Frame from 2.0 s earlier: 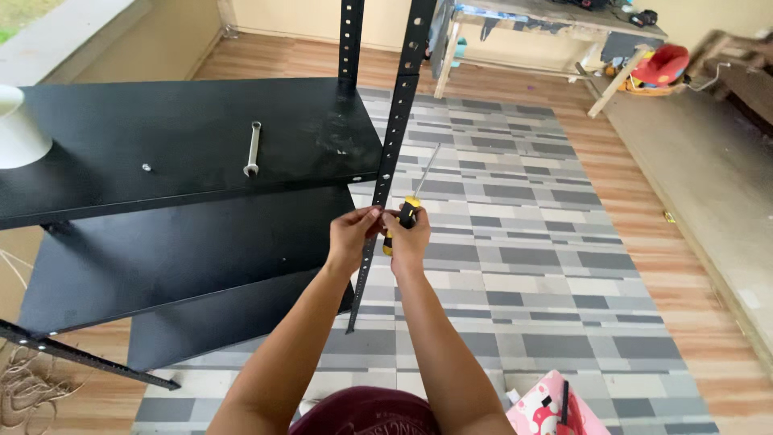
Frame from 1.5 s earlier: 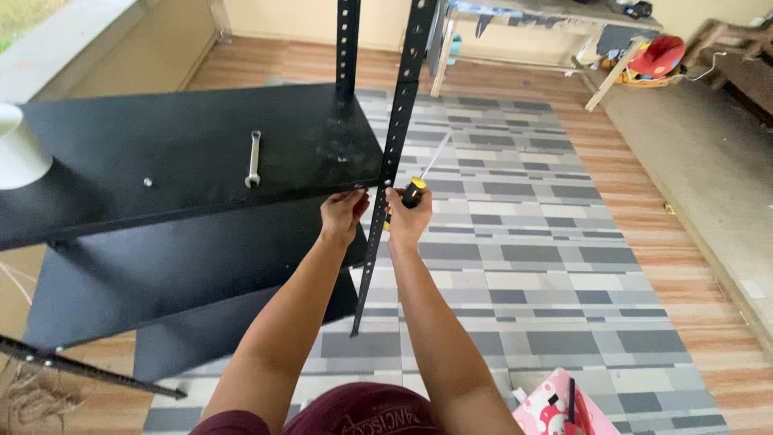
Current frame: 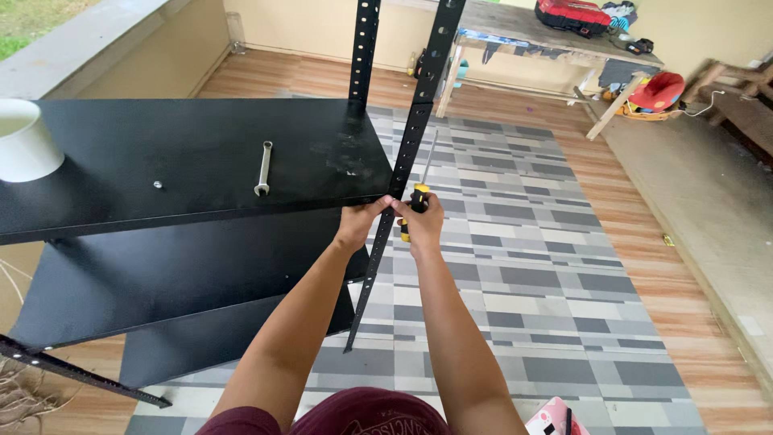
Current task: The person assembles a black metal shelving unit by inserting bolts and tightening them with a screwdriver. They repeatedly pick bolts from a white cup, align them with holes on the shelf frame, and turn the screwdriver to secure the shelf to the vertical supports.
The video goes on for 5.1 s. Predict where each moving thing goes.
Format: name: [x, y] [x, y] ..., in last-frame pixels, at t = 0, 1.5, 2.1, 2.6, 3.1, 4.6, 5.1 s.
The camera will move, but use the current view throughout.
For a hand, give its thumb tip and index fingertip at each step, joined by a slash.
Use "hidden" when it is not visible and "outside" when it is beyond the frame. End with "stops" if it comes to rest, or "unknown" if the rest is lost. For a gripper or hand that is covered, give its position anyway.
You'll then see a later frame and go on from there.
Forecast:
yellow and black screwdriver: [422, 190] [416, 253] stops
left hand: [388, 199]/[386, 193] [386, 196]/[379, 215] [384, 197]/[372, 221] [384, 196]/[375, 217] [385, 196]/[377, 213] stops
right hand: [394, 201]/[411, 196] [415, 284]/[427, 253] [418, 283]/[425, 251] [426, 281]/[423, 250] [435, 262]/[429, 254] [431, 275]/[449, 262] [415, 279]/[444, 262]

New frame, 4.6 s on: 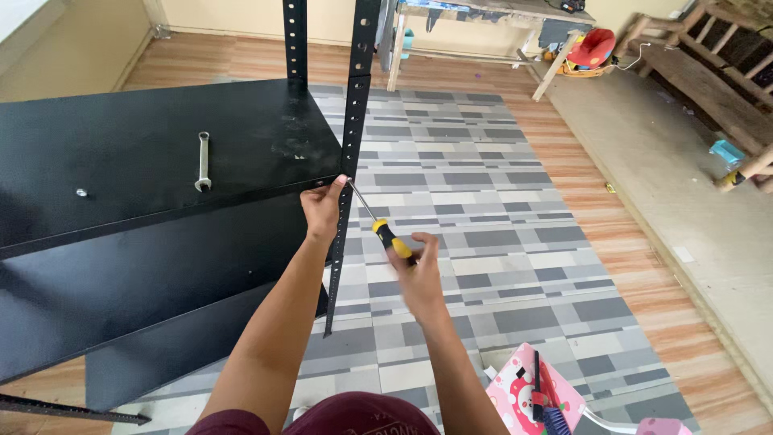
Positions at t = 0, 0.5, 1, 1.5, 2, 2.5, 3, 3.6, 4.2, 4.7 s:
yellow and black screwdriver: [379, 225] [376, 225] [384, 224] [381, 220] [383, 221] [377, 226] [372, 228] [370, 219] [366, 207] [363, 204]
small silver bolt: [348, 179] [351, 179] [351, 178] [349, 178] [348, 179] [345, 182] [344, 181] [336, 174] [329, 169] [325, 163]
left hand: [344, 178]/[335, 200] [345, 177]/[339, 196] [347, 178]/[334, 202] [346, 178]/[340, 194] [343, 178]/[340, 192] [339, 181]/[338, 190] [339, 178]/[334, 196] [328, 185]/[327, 177] [328, 166]/[329, 162] [327, 157]/[327, 155]
right hand: [390, 250]/[407, 236] [375, 256]/[402, 236] [392, 247]/[411, 237] [400, 239]/[405, 240] [400, 242]/[407, 234] [384, 251]/[407, 235] [379, 259]/[409, 233] [378, 254]/[394, 232] [390, 227]/[393, 224] [378, 233]/[396, 216]

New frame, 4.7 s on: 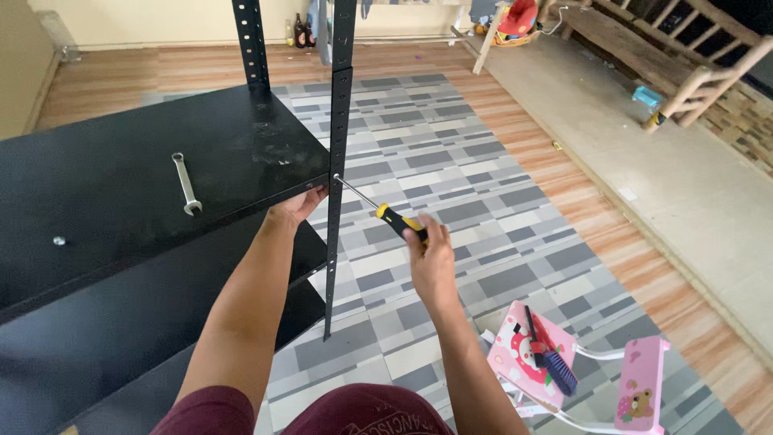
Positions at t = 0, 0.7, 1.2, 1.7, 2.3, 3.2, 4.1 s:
yellow and black screwdriver: [383, 211] [374, 216] [374, 218] [368, 219] [371, 217] [374, 221] [370, 225]
left hand: [323, 169]/[322, 166] [322, 166]/[326, 165] [325, 168]/[328, 168] [332, 191]/[330, 187] [331, 188]/[333, 190] [333, 191]/[334, 193] [326, 184]/[327, 201]
right hand: [404, 237]/[419, 217] [390, 247]/[401, 225] [381, 251]/[395, 222] [373, 240]/[374, 213] [382, 242]/[377, 223] [384, 255]/[378, 234] [377, 253]/[373, 221]

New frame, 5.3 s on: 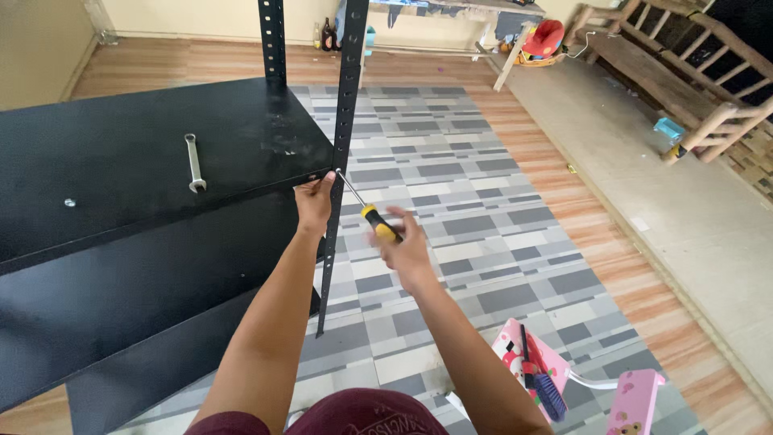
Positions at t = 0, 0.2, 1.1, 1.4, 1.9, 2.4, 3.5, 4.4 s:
silver combination wrench: [193, 162] [193, 162] [193, 162] [193, 162] [193, 162] [193, 162] [211, 149] [327, 189]
left hand: [334, 175]/[336, 183] [335, 175]/[335, 178] [337, 179]/[329, 174] [339, 178]/[334, 173] [339, 178]/[335, 178] [338, 177]/[328, 174] [205, 165]/[198, 159] [335, 189]/[338, 190]
right hand: [371, 238]/[381, 207] [376, 247]/[377, 218] [389, 238]/[386, 212] [382, 245]/[385, 218] [412, 214]/[395, 213] [384, 233]/[386, 209] [394, 221]/[380, 222] [391, 233]/[384, 225]

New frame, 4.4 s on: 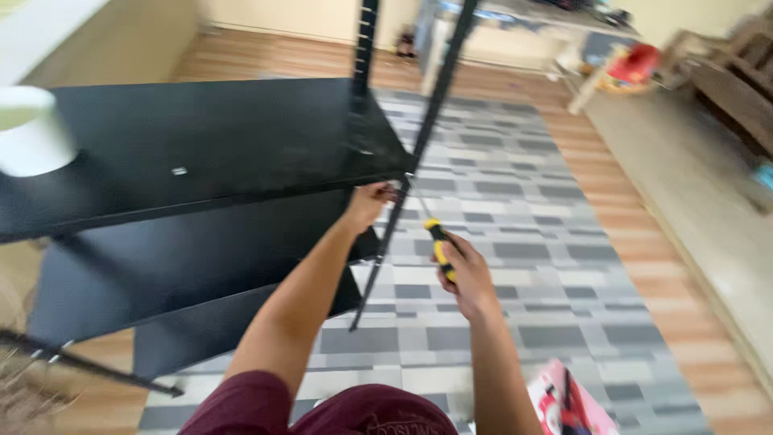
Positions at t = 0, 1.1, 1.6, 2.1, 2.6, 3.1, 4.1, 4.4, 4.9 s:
yellow and black screwdriver: [432, 226] [431, 224] [436, 221] [429, 224] [427, 223] [443, 256] [334, 311] [298, 307] [249, 294]
silver combination wrench: [386, 188] hidden hidden hidden hidden [388, 189] [122, 281] [62, 244] [49, 180]
small silver bolt: [409, 176] [410, 181] [410, 175] [409, 176] [400, 164] stops
left hand: [394, 190]/[397, 190] [402, 179]/[399, 176] [400, 171]/[394, 165] [399, 171]/[394, 163] [399, 167]/[396, 161] [387, 196]/[389, 188] [89, 268]/[97, 259] outside/[14, 219] [67, 186]/[73, 177]
right hand: [445, 243]/[438, 233] [426, 250]/[441, 225] [442, 235]/[443, 218] [442, 233]/[436, 220] [426, 241]/[424, 223] [456, 269]/[442, 256] [341, 326]/[339, 304] [302, 326]/[306, 300] [246, 331]/[264, 286]

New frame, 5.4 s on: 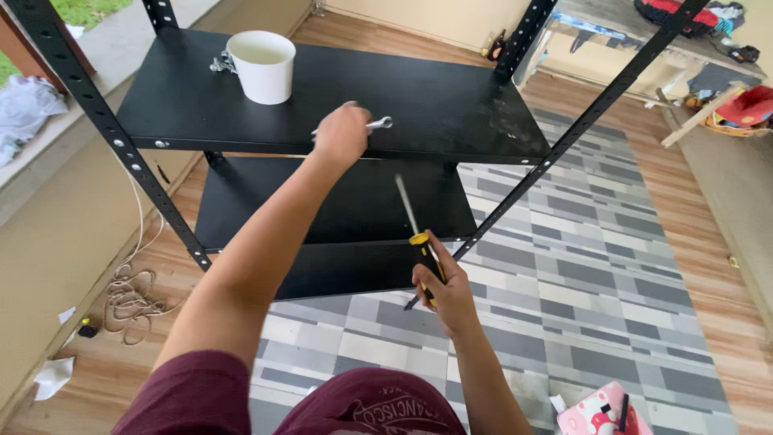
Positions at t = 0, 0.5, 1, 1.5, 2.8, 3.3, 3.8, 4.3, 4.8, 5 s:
yellow and black screwdriver: [419, 240] [402, 228] [397, 215] [397, 223] [594, 269] [612, 220] [573, 146] [529, 79] [478, 50] [474, 53]
silver combination wrench: [358, 128] [195, 59] [205, 82] hidden [493, 275] [580, 232] [519, 177] [473, 136] [465, 112] [462, 102]
small silver bolt: hidden hidden hidden hidden [513, 254] [537, 199] [555, 159] hidden hidden hidden
left hand: [366, 131]/[366, 129] [210, 51]/[207, 49] [218, 69]/[222, 68] [223, 66]/[223, 65] [504, 253]/[511, 259] [590, 237]/[581, 235] [558, 160]/[555, 156] [466, 119]/[465, 119] [443, 91]/[443, 91] [446, 87]/[445, 83]
right hand: [416, 268]/[427, 238] [401, 252]/[401, 236] [393, 239]/[394, 225] [395, 248]/[394, 231] [563, 279]/[563, 275] [599, 234]/[596, 232] [562, 159]/[557, 158] [528, 92]/[522, 94] [481, 66]/[477, 64] [476, 68]/[473, 66]

